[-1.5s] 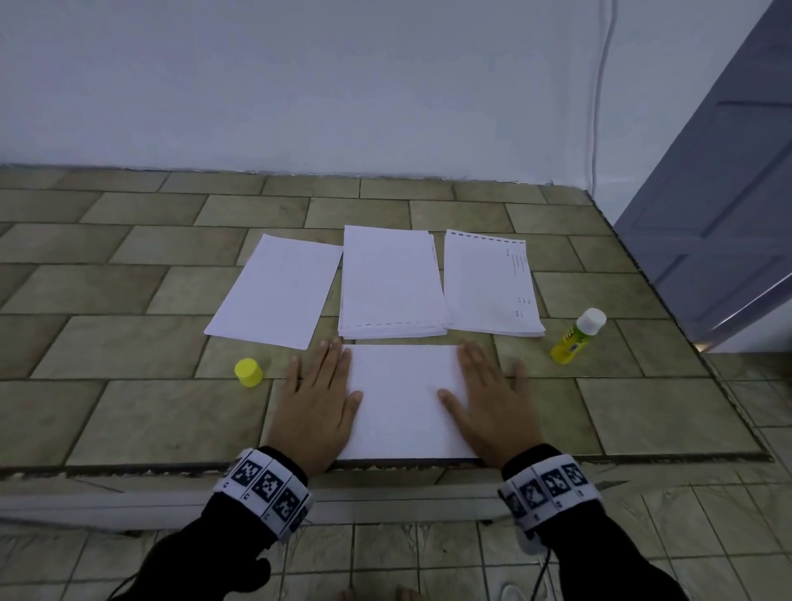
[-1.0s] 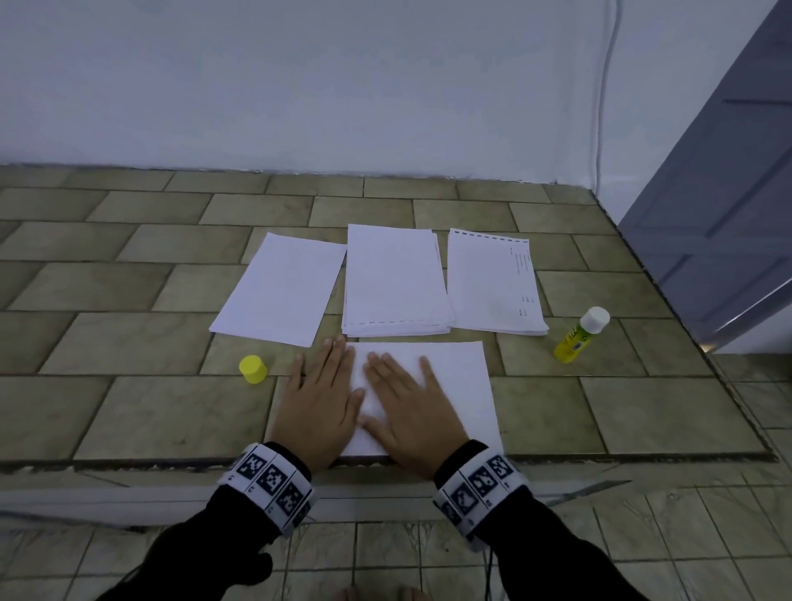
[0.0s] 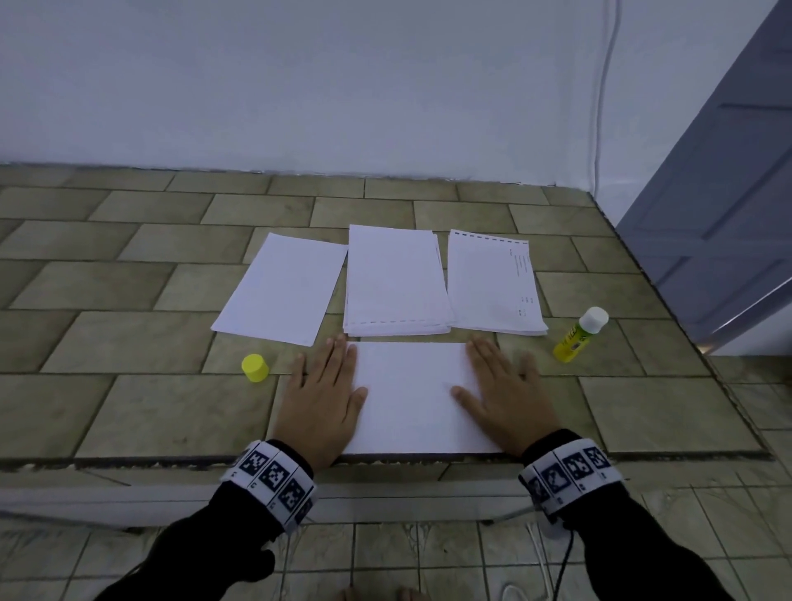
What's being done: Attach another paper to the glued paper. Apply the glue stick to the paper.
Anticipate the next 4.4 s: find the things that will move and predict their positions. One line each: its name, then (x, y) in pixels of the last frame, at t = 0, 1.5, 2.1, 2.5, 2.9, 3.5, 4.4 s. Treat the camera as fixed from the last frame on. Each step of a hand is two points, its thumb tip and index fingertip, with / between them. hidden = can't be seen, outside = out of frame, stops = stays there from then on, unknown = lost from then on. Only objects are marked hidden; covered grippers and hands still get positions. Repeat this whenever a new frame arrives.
yellow glue stick: (580, 336) (580, 336) (580, 336) (580, 336) (580, 336) (563, 334) (558, 333)
blank white glued paper: (411, 398) (397, 280) stops
blank sheet with punched edge: (283, 289) (283, 289) (283, 289) (283, 289) (289, 281) (290, 284) (416, 349)
left hand: (360, 387)/(348, 355) (379, 391)/(349, 348) (379, 391)/(350, 349) (370, 374)/(361, 350) (309, 314)/(286, 294) (305, 314)/(288, 313) (382, 398)/(384, 364)
right hand: (462, 382)/(471, 343) (452, 295)/(458, 283) (429, 314)/(436, 302) (484, 278)/(490, 262) (553, 310)/(606, 287) (558, 334)/(577, 315) (552, 334)/(572, 312)

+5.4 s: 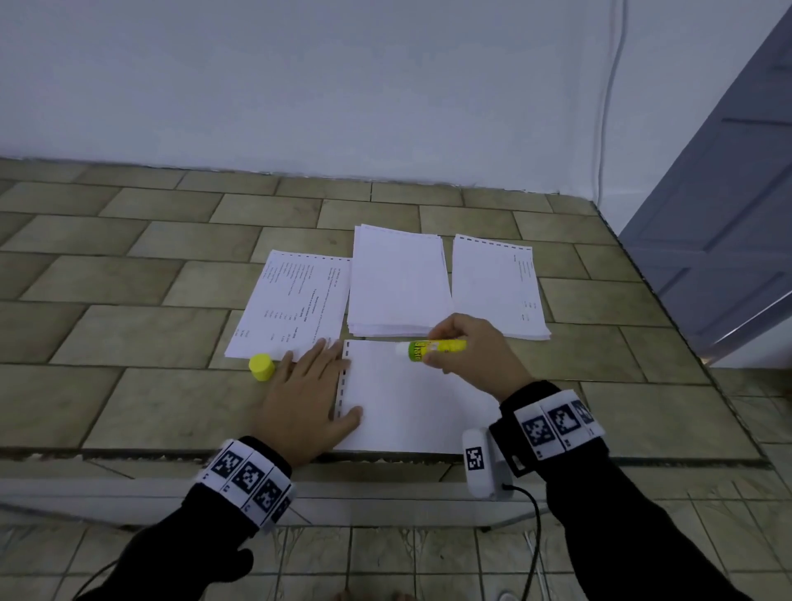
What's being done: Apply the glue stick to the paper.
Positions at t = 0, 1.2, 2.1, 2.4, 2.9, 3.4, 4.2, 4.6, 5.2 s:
yellow glue stick: (431, 348) (448, 326) (363, 353) (390, 354) (491, 357) (354, 396) (512, 398) (403, 380) (363, 334)
left hand: (361, 408)/(347, 372) (370, 395)/(349, 344) (380, 408)/(358, 341) (380, 410)/(353, 344) (379, 415)/(352, 346) (375, 421)/(354, 360) (382, 436)/(352, 344) stops
right hand: (423, 354)/(430, 339) (439, 335)/(450, 327) (353, 365)/(363, 354) (381, 367)/(385, 355) (479, 364)/(487, 358) (347, 405)/(351, 388) (502, 414)/(498, 397) (397, 394)/(397, 370) (357, 348)/(361, 331)

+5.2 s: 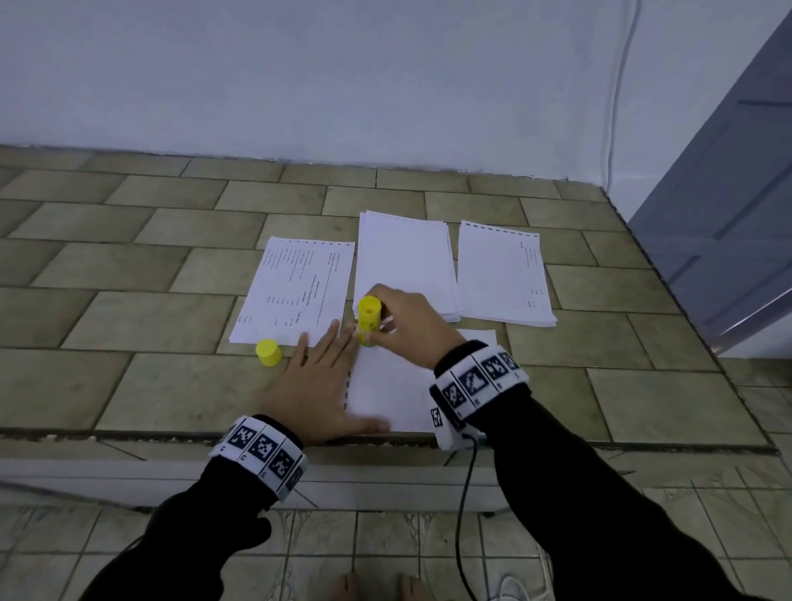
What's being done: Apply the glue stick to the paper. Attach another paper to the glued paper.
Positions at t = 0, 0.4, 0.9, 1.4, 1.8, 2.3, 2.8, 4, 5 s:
yellow glue stick: (369, 320) (410, 339) (432, 352) (470, 344) (498, 375) (508, 311) (567, 323) (590, 321) (590, 321)
sheet with a few printed lines: (504, 273) (504, 273) (504, 273) (504, 273) (504, 273) (504, 273) (504, 273) (505, 262) (444, 250)
left hand: (388, 425)/(359, 329) (387, 415)/(357, 330) (387, 416)/(357, 330) (388, 415)/(357, 328) (388, 416)/(357, 330) (387, 416)/(360, 328) (386, 407)/(362, 333) (382, 396)/(360, 332) (351, 349)/(356, 324)
right hand: (363, 333)/(367, 317) (401, 352)/(406, 331) (424, 368)/(426, 355) (458, 353)/(460, 339) (483, 392)/(479, 369) (495, 320)/(501, 302) (557, 331)/(572, 316) (478, 308)/(511, 292) (472, 306)/(471, 287)

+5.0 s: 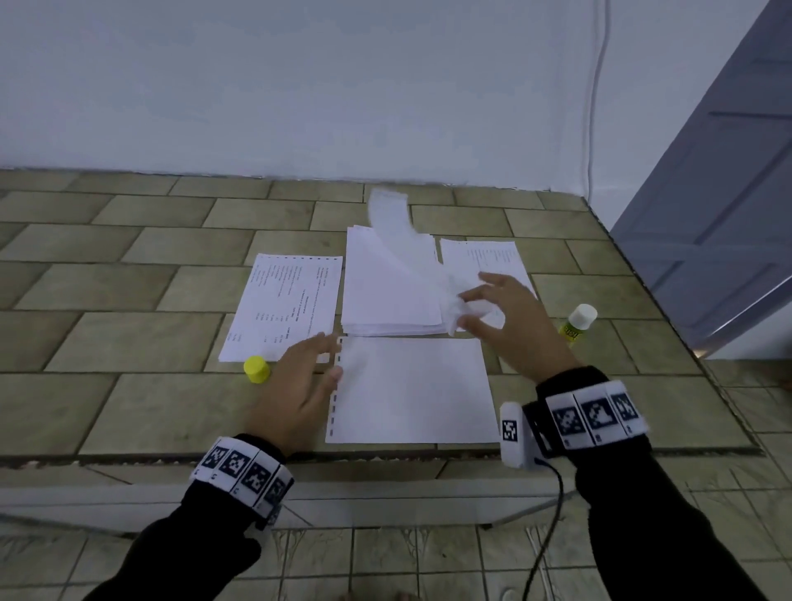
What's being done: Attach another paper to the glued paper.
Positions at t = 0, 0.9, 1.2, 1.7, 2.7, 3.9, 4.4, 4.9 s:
sheet with a few printed lines: (427, 264) (411, 381) (412, 386) (414, 388) (413, 392) (395, 396) stops
left hand: (338, 364)/(344, 338) (347, 360)/(356, 342) (356, 374)/(360, 346) (357, 384)/(356, 353) (359, 393)/(351, 357) (360, 385)/(347, 352) stops
right hand: (458, 317)/(457, 299) (479, 390)/(477, 363) (479, 404)/(474, 376) (483, 408)/(477, 379) (484, 409)/(476, 381) (429, 386)/(440, 342) (373, 397)/(387, 349) (448, 374)/(469, 350)

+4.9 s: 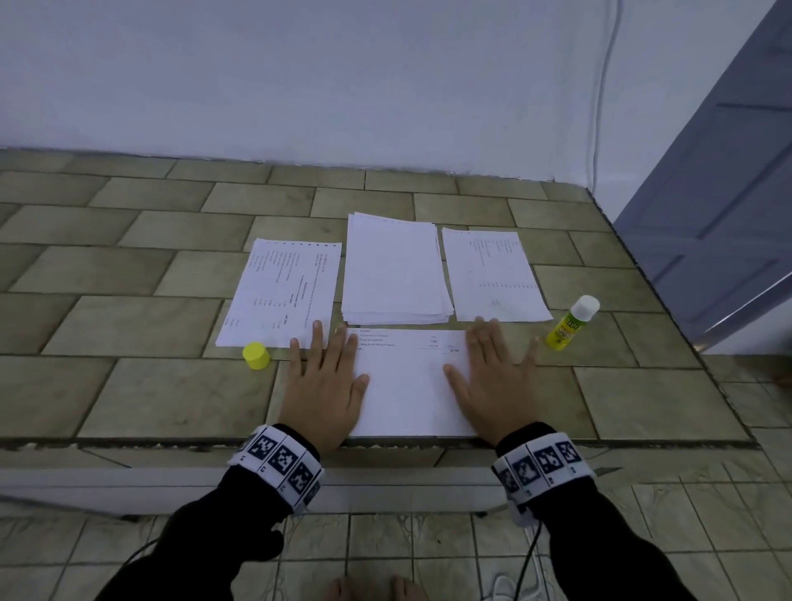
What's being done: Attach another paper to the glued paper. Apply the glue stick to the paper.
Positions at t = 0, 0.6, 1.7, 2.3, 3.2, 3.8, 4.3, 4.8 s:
sheet with a few printed lines: (406, 382) (406, 382) (424, 378) (401, 264) (394, 254) stops
densely printed punched sheet: (283, 292) (283, 292) (283, 292) (283, 292) (283, 292) (285, 284) (280, 264) (404, 287)
left hand: (364, 374)/(350, 342) (363, 375)/(350, 343) (376, 380)/(350, 323) (381, 384)/(352, 329) (353, 351)/(346, 310) (322, 334)/(303, 305) (289, 272)/(279, 286) (372, 342)/(381, 312)
right hand: (448, 364)/(470, 340) (452, 372)/(463, 329) (481, 334)/(479, 334) (447, 283)/(448, 272) (487, 260)/(493, 250) (555, 316)/(579, 306) (551, 323)/(565, 316) (545, 327)/(562, 311)

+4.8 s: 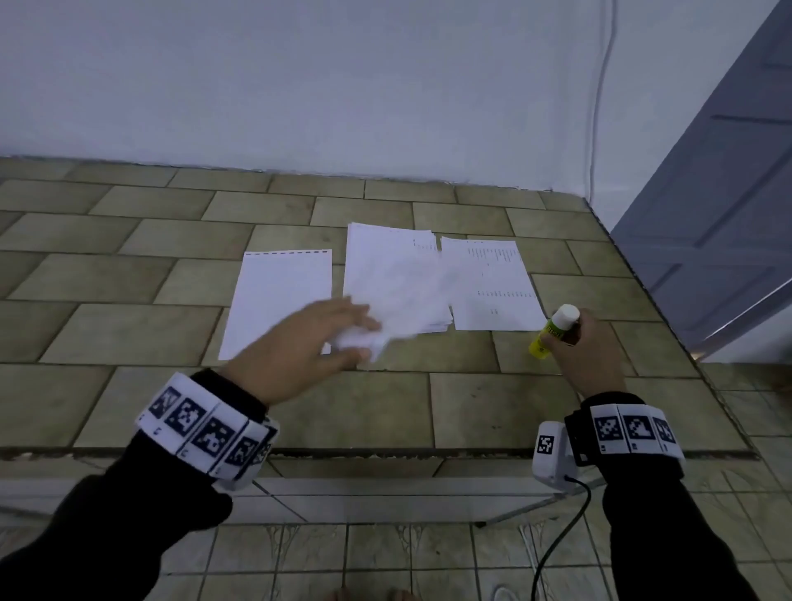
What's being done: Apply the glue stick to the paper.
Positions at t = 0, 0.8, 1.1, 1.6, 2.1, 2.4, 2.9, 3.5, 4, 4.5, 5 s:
yellow glue stick: (554, 331) (469, 329) (409, 325) (354, 319) (456, 323) (480, 325) (353, 357) (493, 356) (356, 401) (457, 398) (458, 381)
densely printed punched sheet: (402, 297) (416, 390) (406, 393) stops
left hand: (371, 351)/(379, 322) (367, 398)/(348, 349) (363, 403)/(346, 355) (364, 403)/(346, 351) (362, 403)/(346, 352) (363, 402)/(346, 357) (371, 415)/(350, 349) (367, 410)/(345, 351) (342, 384)/(343, 358) stops
right hand: (543, 336)/(560, 320) (467, 341)/(475, 326) (400, 336)/(410, 311) (349, 333)/(357, 319) (449, 332)/(459, 328) (469, 333)/(480, 327) (345, 371)/(352, 361) (479, 367)/(488, 362) (348, 413)/(355, 397) (444, 411)/(443, 403) (446, 398)/(446, 367)

